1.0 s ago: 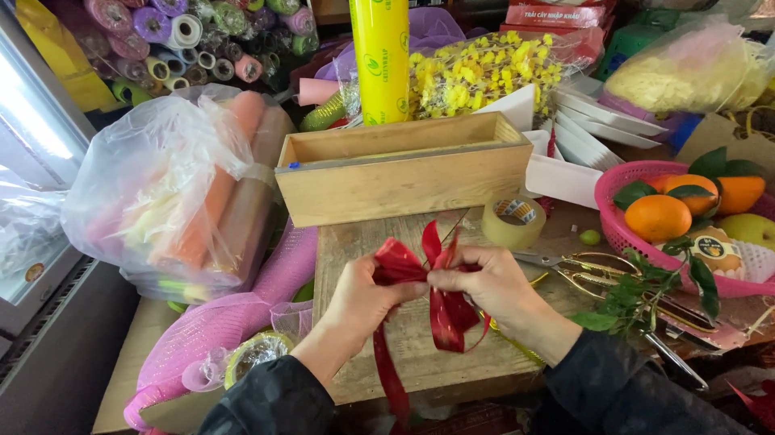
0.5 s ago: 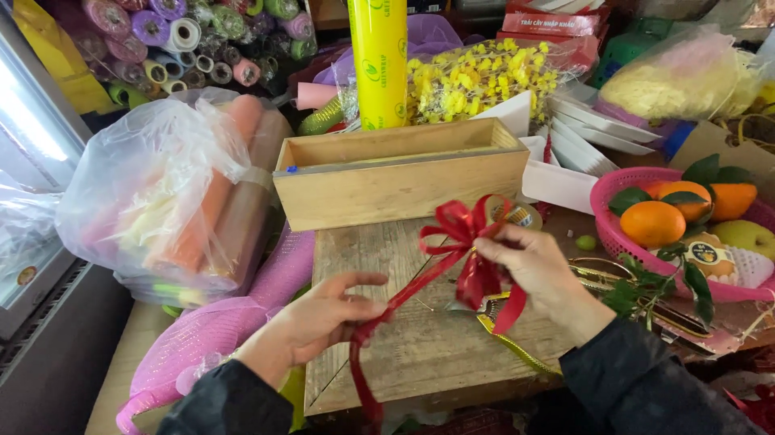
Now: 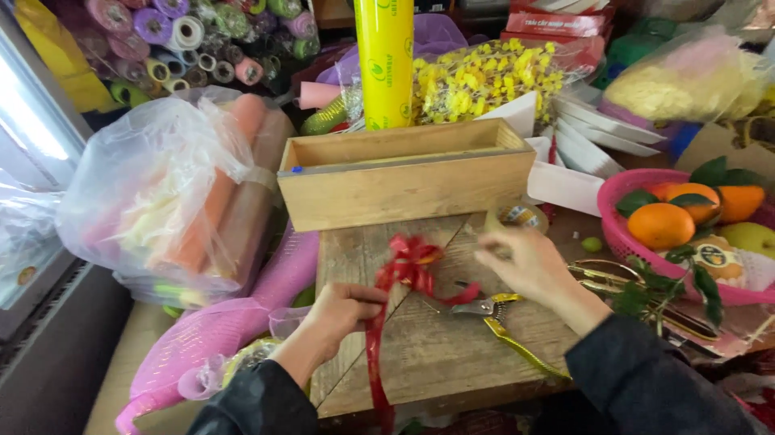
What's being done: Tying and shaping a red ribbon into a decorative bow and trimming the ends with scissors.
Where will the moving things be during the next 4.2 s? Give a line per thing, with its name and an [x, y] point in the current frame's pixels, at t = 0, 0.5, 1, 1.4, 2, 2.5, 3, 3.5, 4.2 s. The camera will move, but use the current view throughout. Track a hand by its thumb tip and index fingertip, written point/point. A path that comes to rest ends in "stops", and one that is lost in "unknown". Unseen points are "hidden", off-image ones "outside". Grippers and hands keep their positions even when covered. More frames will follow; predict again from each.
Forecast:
red ribbon bow: [409, 263] [404, 267] [402, 271] [380, 280] [375, 262] [383, 273] [383, 269] [357, 256] [371, 259]
gold-handled scissors: [593, 275] [576, 272] [549, 258] [450, 332] [451, 324] [453, 328] [455, 328] [465, 317] [428, 318]
left hand: [377, 308]/[387, 300] [374, 310]/[383, 295] [375, 305]/[379, 278] [393, 283]/[376, 236] [396, 291]/[377, 222] [402, 295]/[388, 223] [403, 293]/[387, 222] [364, 240]/[355, 212] [383, 243]/[374, 211]
right hand: [478, 256]/[478, 247] [594, 280]/[587, 262] [552, 281]/[549, 264] [465, 345]/[456, 356] [470, 331]/[448, 343] [462, 334]/[471, 352] [460, 332]/[480, 357] [497, 308]/[456, 324] [456, 291]/[409, 353]

